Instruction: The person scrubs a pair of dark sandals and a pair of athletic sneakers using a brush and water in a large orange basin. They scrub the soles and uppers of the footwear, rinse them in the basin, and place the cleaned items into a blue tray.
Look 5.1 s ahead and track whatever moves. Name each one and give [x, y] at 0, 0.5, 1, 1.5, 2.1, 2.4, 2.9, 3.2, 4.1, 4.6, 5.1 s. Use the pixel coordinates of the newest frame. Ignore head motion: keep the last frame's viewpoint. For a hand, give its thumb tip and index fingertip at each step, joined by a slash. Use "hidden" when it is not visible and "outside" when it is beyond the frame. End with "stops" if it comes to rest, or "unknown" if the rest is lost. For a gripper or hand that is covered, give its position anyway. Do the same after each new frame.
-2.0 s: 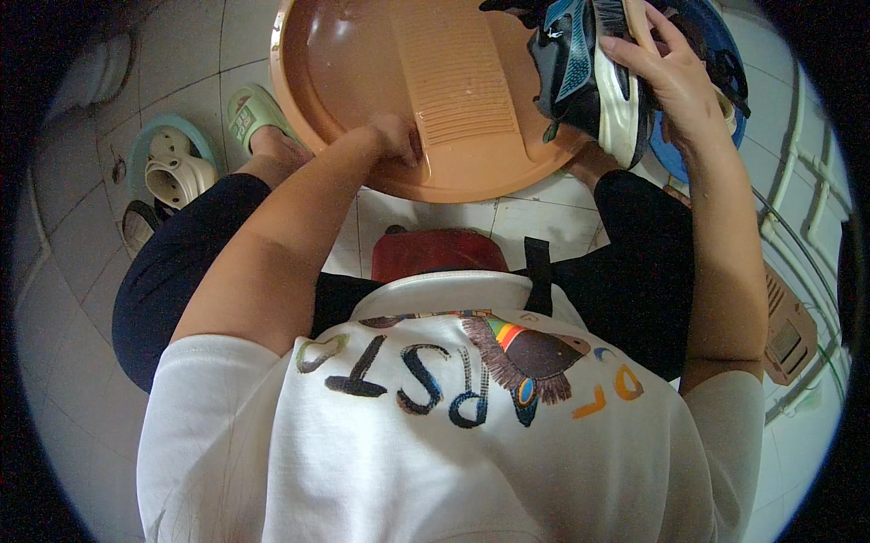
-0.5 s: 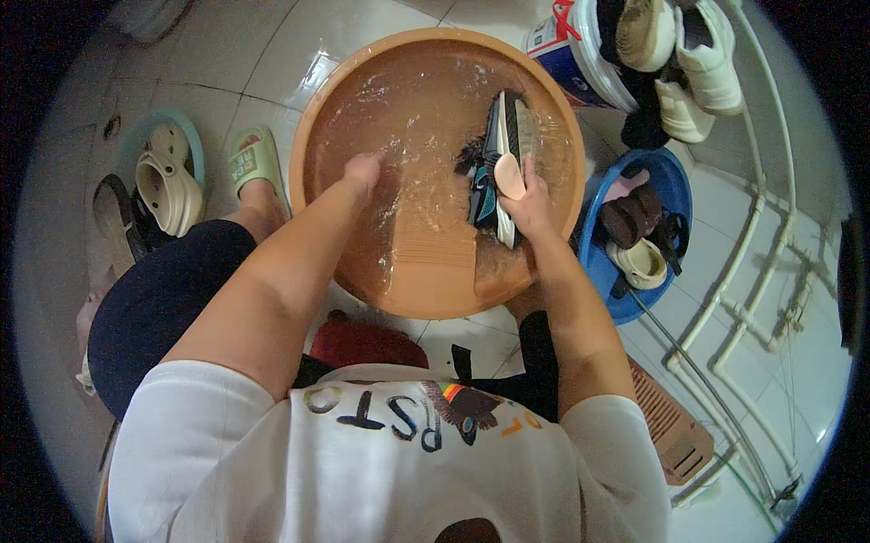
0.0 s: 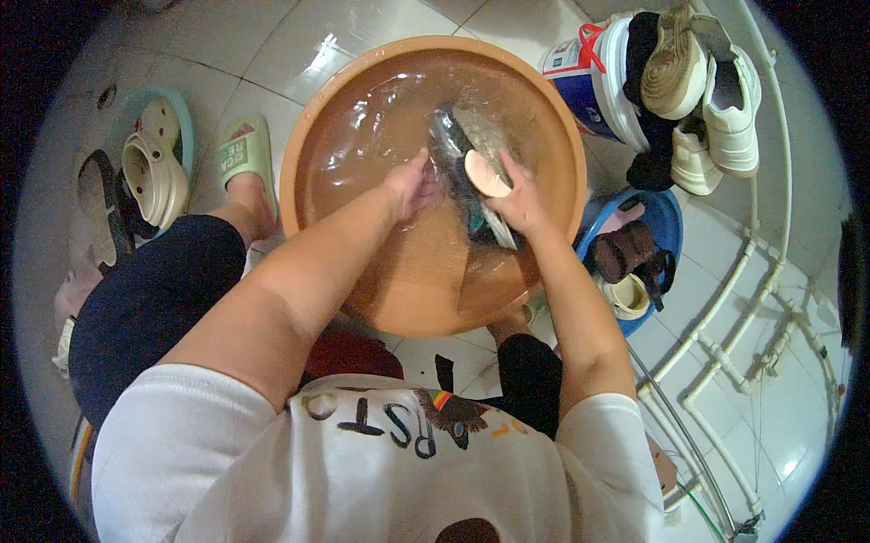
black and teal sneaker: [473, 170] [495, 168] [493, 150] [513, 155] [591, 211] [610, 227] [604, 227] [594, 249] [591, 256] [641, 277] [645, 281]
peach scrub brush: [485, 174] [508, 223] [471, 187] [522, 226] [643, 269] [628, 297] [697, 278] [697, 357] [670, 301] [650, 310] [582, 209]
left hand: [423, 147]/[433, 161] [439, 121]/[433, 134] [418, 136]/[413, 137] [457, 81]/[480, 102] [728, 103]/[745, 168] [667, 282]/[653, 216] [764, 231]/[722, 222] [639, 136]/[690, 189] [546, 211]/[518, 174] [599, 172]/[570, 128] [77, 138]/[98, 115]
right hand: [485, 202]/[503, 154] [500, 232]/[529, 176] [487, 199]/[505, 156] [517, 241]/[572, 169] [570, 291]/[686, 243] [576, 319]/[702, 279] [685, 279]/[659, 223] [691, 346]/[668, 274] [641, 298]/[619, 278] [638, 308]/[639, 305] [575, 239]/[592, 210]

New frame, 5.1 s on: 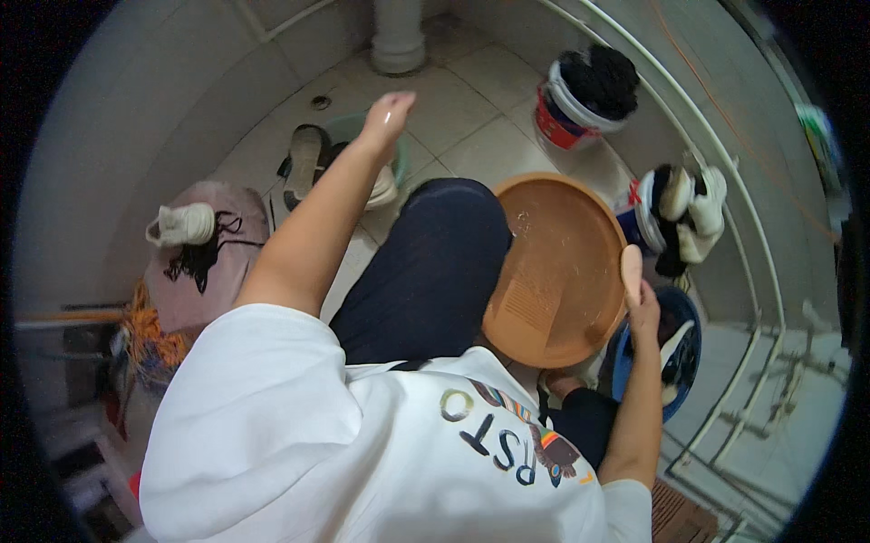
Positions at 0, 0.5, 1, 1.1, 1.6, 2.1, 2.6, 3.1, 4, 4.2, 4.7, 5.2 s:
black and teal sneaker: [304, 163] [306, 172] [312, 167] [308, 164] [516, 79] [602, 275] [584, 278] [605, 265] [574, 278] [574, 273] [634, 235] [629, 230]
peach scrub brush: [632, 277] [588, 273] [592, 288] [592, 286] [610, 217] [626, 279] [590, 283] [629, 272] [590, 275] [595, 268] [674, 249] [668, 244]
left hand: [412, 99]/[412, 103] [301, 198]/[297, 213] [311, 185]/[307, 196] [303, 172]/[296, 188] [508, 85]/[455, 45] [583, 294]/[587, 255] [585, 253]/[591, 219] [589, 246]/[580, 216] [567, 279]/[569, 252] [579, 260]/[568, 245] [593, 177]/[593, 203] [620, 173]/[639, 185]
right hand: [629, 293]/[638, 280] [592, 296]/[598, 281] [592, 309]/[597, 294] [592, 307]/[597, 294] [625, 227]/[600, 222] [602, 281]/[621, 277] [568, 299]/[602, 288] [600, 285]/[635, 265] [570, 292]/[598, 276] [574, 284]/[602, 272] [634, 285]/[663, 247] [622, 275]/[674, 239]

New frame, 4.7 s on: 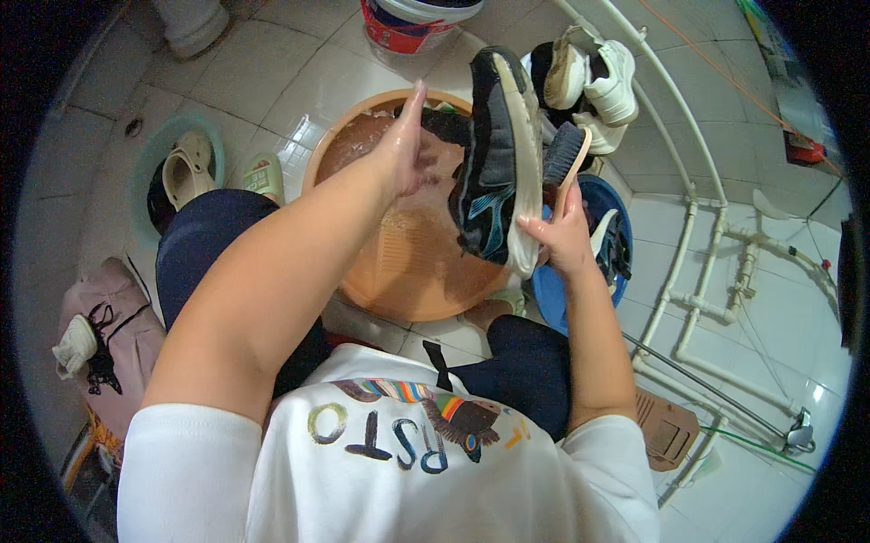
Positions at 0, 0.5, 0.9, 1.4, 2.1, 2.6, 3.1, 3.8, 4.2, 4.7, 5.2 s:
black and teal sneaker: [500, 160] [486, 161] [494, 155] [464, 205] [480, 173] [519, 139] [508, 154] [470, 207] [449, 192] [492, 157] [508, 172]
peach scrub brush: [570, 160] [557, 161] [550, 152] [487, 198] [525, 163] [594, 144] [580, 137] [495, 195] [473, 186] [546, 150] [580, 174]
left hand: [429, 92]/[442, 120] [461, 80]/[496, 88] [442, 71]/[469, 98] [437, 98]/[445, 117] [453, 113]/[449, 126] [480, 96]/[517, 127] [510, 112]/[538, 135] [459, 112]/[457, 125] [433, 121]/[427, 132] [440, 130]/[437, 159] [411, 41]/[458, 54]
right hand: [517, 223]/[554, 157] [494, 219]/[565, 151] [500, 200]/[564, 149] [459, 225]/[499, 202] [492, 198]/[518, 161] [520, 186]/[598, 147] [492, 189]/[582, 133] [469, 222]/[507, 195] [457, 215]/[481, 186] [510, 195]/[539, 149] [521, 233]/[586, 168]

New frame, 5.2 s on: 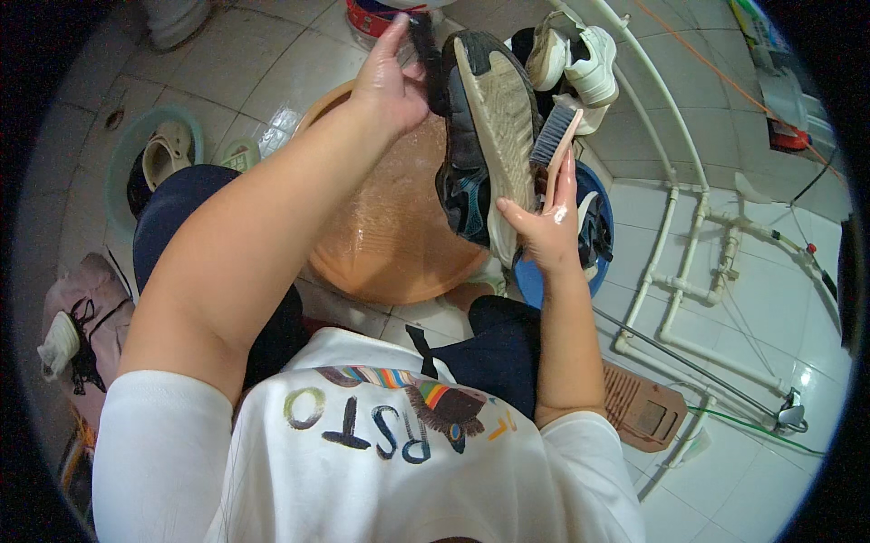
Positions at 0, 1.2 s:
peach scrub brush: [559, 144] [564, 124]
left hand: [389, 16]/[435, 30] [481, 31]/[515, 46]
right hand: [500, 203]/[565, 139] [504, 187]/[572, 116]

